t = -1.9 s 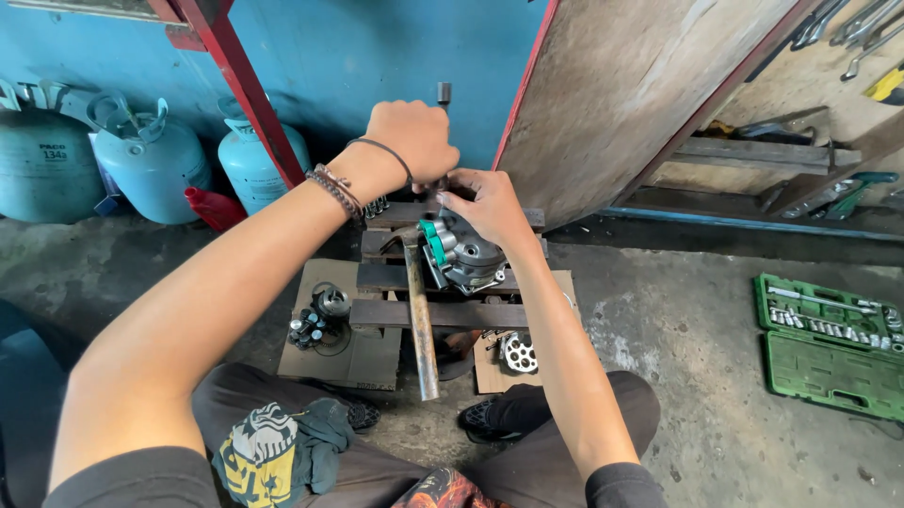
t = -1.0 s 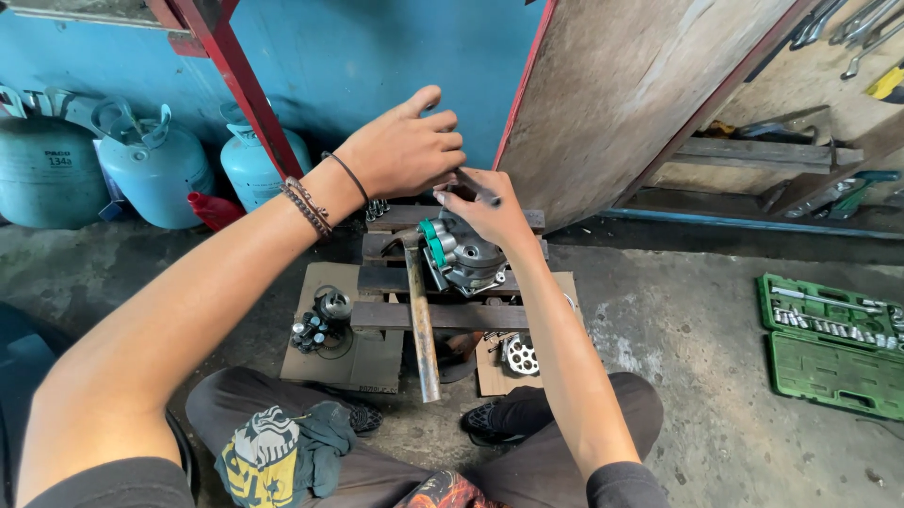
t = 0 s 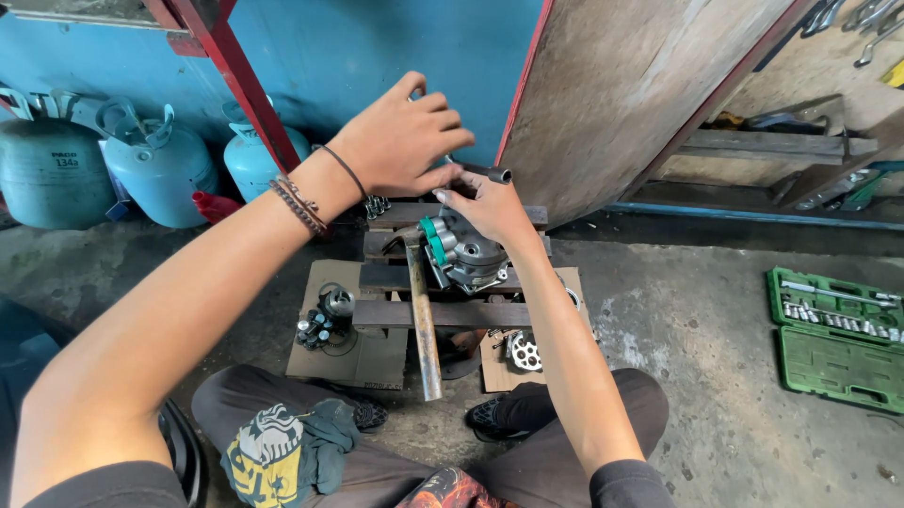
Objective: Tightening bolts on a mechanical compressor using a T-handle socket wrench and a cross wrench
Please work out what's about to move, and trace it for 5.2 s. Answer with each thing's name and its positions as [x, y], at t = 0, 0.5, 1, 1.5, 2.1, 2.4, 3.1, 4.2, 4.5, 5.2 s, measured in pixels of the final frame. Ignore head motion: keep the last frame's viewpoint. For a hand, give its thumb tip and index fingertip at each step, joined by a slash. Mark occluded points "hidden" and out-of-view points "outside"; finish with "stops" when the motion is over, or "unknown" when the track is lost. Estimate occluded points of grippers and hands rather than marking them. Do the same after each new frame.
left hand: [453, 165]/[457, 138] [443, 146]/[426, 161] [460, 175]/[441, 162] [455, 143]/[430, 151] [463, 163]/[428, 158] [448, 152]/[432, 187] [464, 158]/[430, 153] [456, 150]/[435, 156] [429, 113]/[414, 57] [452, 152]/[430, 149]

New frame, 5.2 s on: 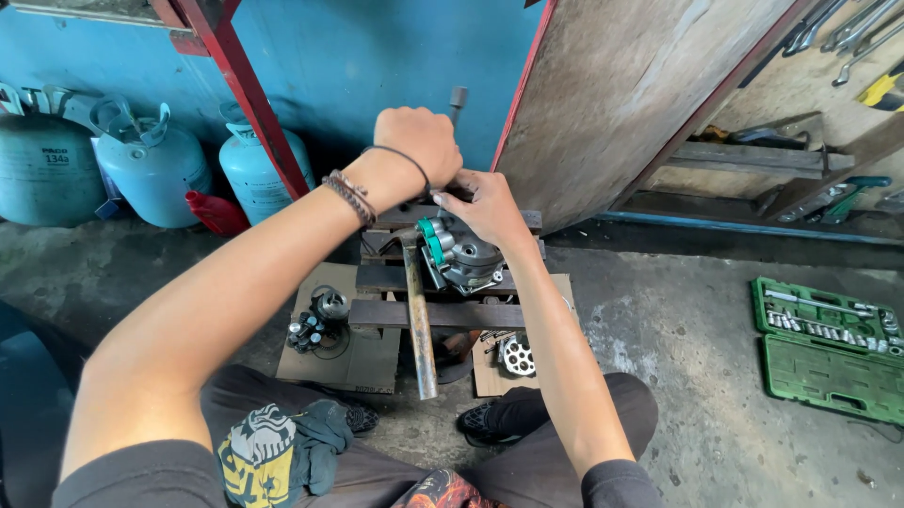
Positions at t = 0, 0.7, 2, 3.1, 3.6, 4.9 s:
left hand: [450, 151]/[428, 149] [463, 167]/[440, 157] [451, 151]/[422, 149] [458, 152]/[439, 161] [447, 162]/[449, 149] [461, 146]/[423, 148]

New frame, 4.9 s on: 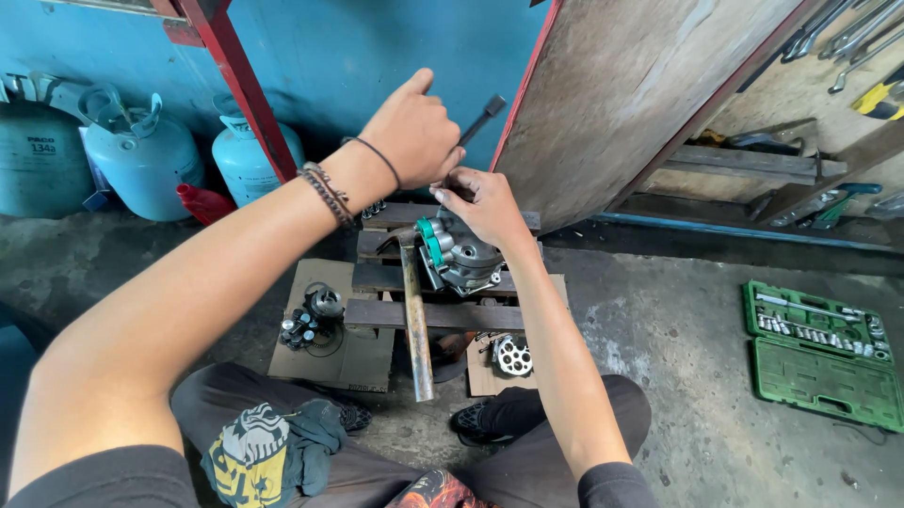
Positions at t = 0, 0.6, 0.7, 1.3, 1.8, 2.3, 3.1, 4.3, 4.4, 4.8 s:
left hand: [462, 146]/[423, 148] [446, 155]/[461, 135] [454, 164]/[453, 147] [457, 145]/[429, 150] [459, 158]/[439, 152] [453, 144]/[432, 138] [452, 127]/[427, 168] [458, 171]/[463, 147] [470, 173]/[451, 159] [452, 158]/[431, 160]

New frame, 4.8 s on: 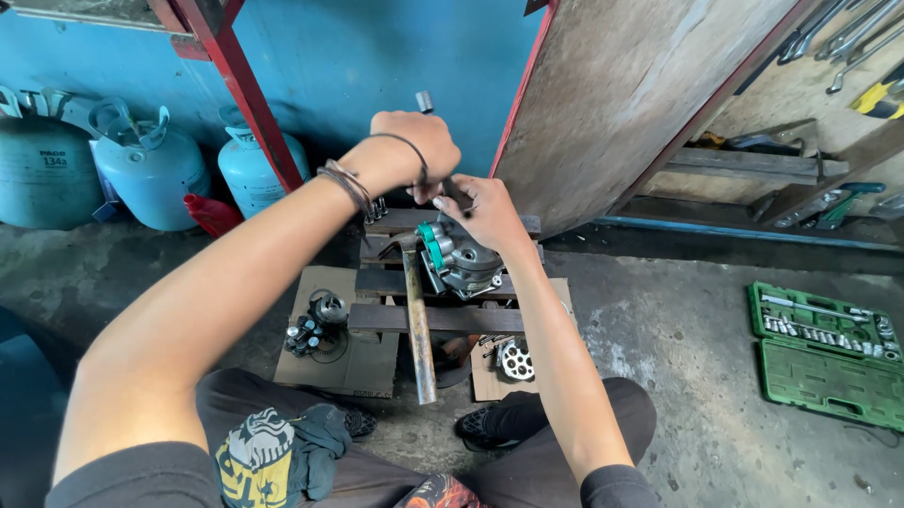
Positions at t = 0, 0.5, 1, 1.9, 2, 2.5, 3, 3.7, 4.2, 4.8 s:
dark metal T-handle socket wrench: [442, 159] [452, 157] [456, 165] [434, 143] [440, 149] [451, 160] [448, 156] [463, 164] [456, 151] [454, 151]
left hand: [448, 163]/[427, 164] [455, 173]/[449, 158] [463, 154]/[441, 170] [445, 146]/[418, 155] [451, 150]/[430, 175] [451, 171]/[448, 162] [455, 172]/[432, 184] [463, 168]/[440, 163] [456, 142]/[433, 151] [457, 147]/[430, 158]
right hand: [441, 202]/[438, 201] [444, 199]/[439, 194] [434, 194]/[447, 212] [442, 198]/[440, 193] [441, 200]/[444, 198] [441, 202]/[451, 210] [444, 197]/[443, 204] [439, 204]/[455, 216] [436, 201]/[437, 200] [434, 211]/[439, 202]

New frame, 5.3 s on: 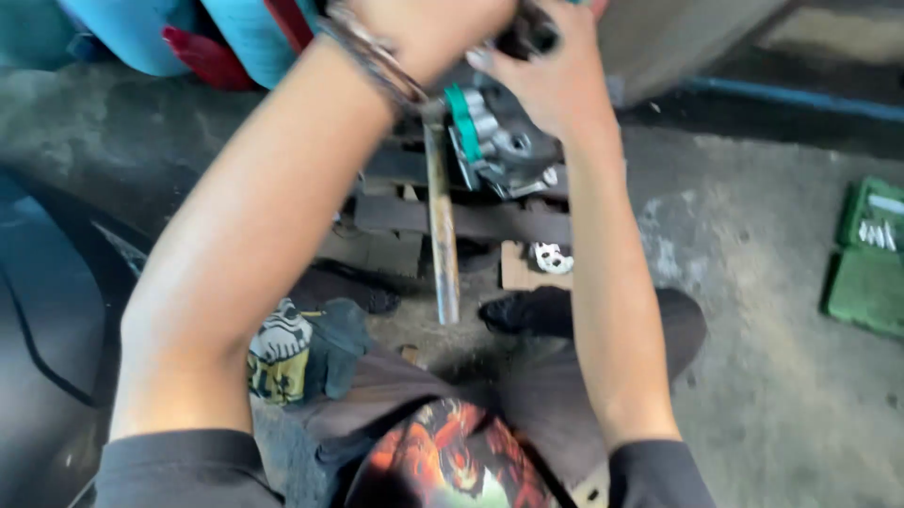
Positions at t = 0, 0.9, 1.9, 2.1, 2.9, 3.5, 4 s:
dark metal T-handle socket wrench: [525, 20] [487, 63] [484, 70] [484, 70] [468, 58] [483, 62] [492, 71]
left hand: [491, 67]/[461, 74] [467, 81]/[527, 29] [498, 50]/[456, 59] [469, 92]/[517, 75] [461, 71]/[434, 73] [479, 77]/[445, 71] [490, 82]/[458, 70]
right hand: [480, 71]/[498, 49] [463, 143]/[464, 129] [460, 133]/[464, 133] [460, 135]/[457, 132] [462, 150]/[460, 117] [462, 149]/[461, 123] [460, 148]/[462, 130]

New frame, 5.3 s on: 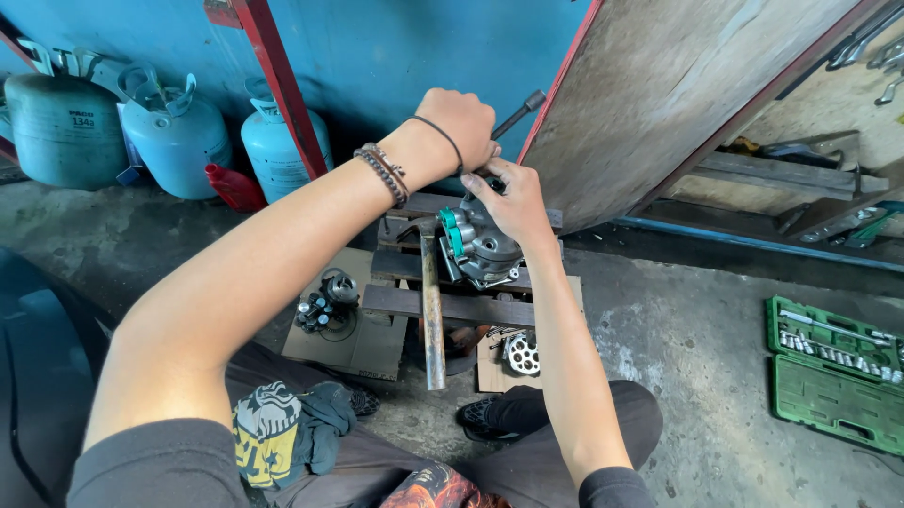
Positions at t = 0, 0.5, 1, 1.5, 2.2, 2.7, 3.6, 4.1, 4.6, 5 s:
dark metal T-handle socket wrench: [492, 138] [480, 136] [485, 137] [486, 137] [517, 152] [493, 137] [481, 142] [484, 147] [482, 141] [494, 140]
left hand: [493, 146]/[460, 140] [472, 145]/[496, 126] [485, 126]/[463, 128] [473, 150]/[494, 135] [493, 186]/[482, 193] [488, 131]/[471, 142] [480, 127]/[459, 161] [493, 149]/[467, 148] [492, 147]/[490, 130] [502, 141]/[464, 139]
right hand: [468, 182]/[472, 170] [467, 179]/[467, 172] [474, 187]/[467, 179] [470, 188]/[468, 181] [472, 174]/[490, 146] [468, 196]/[468, 186] [465, 193]/[468, 174] [465, 199]/[466, 184] [464, 195]/[474, 188] [464, 197]/[463, 183]

